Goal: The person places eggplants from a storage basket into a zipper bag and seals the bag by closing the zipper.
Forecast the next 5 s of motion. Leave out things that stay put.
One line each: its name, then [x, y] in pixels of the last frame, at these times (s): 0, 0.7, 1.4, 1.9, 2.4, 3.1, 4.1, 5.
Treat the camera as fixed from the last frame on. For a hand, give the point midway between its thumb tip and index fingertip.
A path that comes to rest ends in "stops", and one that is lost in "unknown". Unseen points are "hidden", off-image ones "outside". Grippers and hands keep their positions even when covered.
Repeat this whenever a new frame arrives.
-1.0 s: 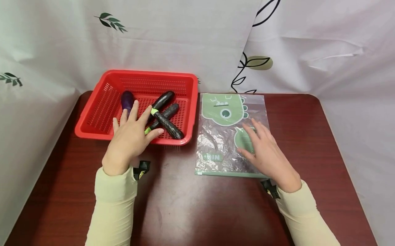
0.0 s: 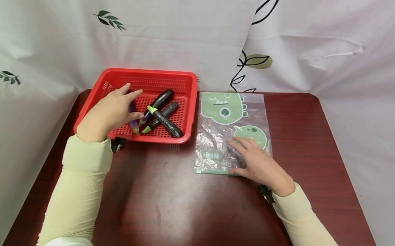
dark green cucumber with bright green stem: [165, 122] [165, 122] [165, 122] [165, 122] [167, 123] [166, 124] [161, 112] [168, 121]
left hand: [137, 103] [142, 106] [143, 118] [146, 117] [150, 115] [150, 118] [142, 113] [150, 125]
right hand: [226, 159] [225, 171] [230, 177] [231, 176] [231, 176] [232, 172] [232, 165] [232, 160]

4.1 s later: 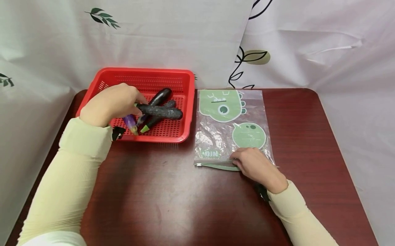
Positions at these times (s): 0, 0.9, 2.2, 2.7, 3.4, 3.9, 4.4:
dark green cucumber with bright green stem: [157, 111] [165, 120] [194, 145] [201, 146] [205, 145] [207, 144] [209, 143]
left hand: [139, 112] [147, 125] [176, 149] [183, 148] [189, 147] [191, 145] [193, 147]
right hand: [231, 163] [232, 158] [229, 151] [229, 149] [234, 140] [232, 136] [230, 135]

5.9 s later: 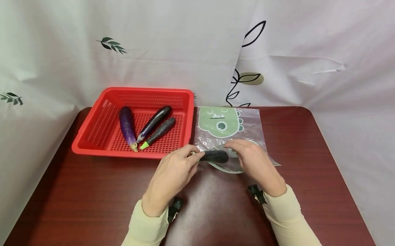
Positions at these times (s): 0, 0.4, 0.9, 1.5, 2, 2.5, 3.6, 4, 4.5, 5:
dark green cucumber with bright green stem: [208, 156] [210, 158] [212, 158] [215, 158] [217, 158] [221, 157] [232, 153] [238, 151] [241, 145] [243, 143]
left hand: [198, 160] [201, 159] [203, 161] [208, 161] [210, 161] [214, 161] [225, 163] [228, 163] stops

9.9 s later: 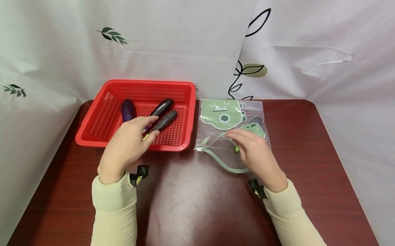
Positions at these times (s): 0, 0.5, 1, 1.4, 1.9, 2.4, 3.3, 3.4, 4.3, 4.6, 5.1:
large purple eggplant: [130, 120] [130, 120] [130, 120] [130, 120] [131, 120] [131, 120] [129, 120] [128, 120] [125, 119] [124, 118] [121, 117]
left hand: [153, 126] [143, 120] [137, 114] [131, 112] [126, 110] [124, 107] [125, 110] [126, 111] [123, 109] [121, 109] [119, 108]

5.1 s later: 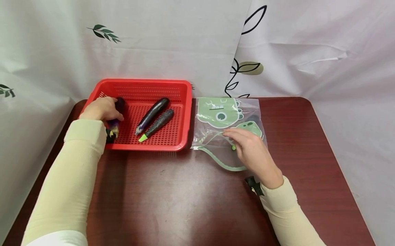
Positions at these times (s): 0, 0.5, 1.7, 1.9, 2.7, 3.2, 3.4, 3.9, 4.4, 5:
large purple eggplant: [115, 118] [117, 111] [125, 99] [126, 99] [139, 105] [147, 111] [154, 114] [171, 126] [186, 135] [196, 147]
left hand: [113, 108] [114, 103] [118, 96] [118, 95] [132, 103] [140, 113] [147, 116] [164, 129] [181, 140] [191, 152]

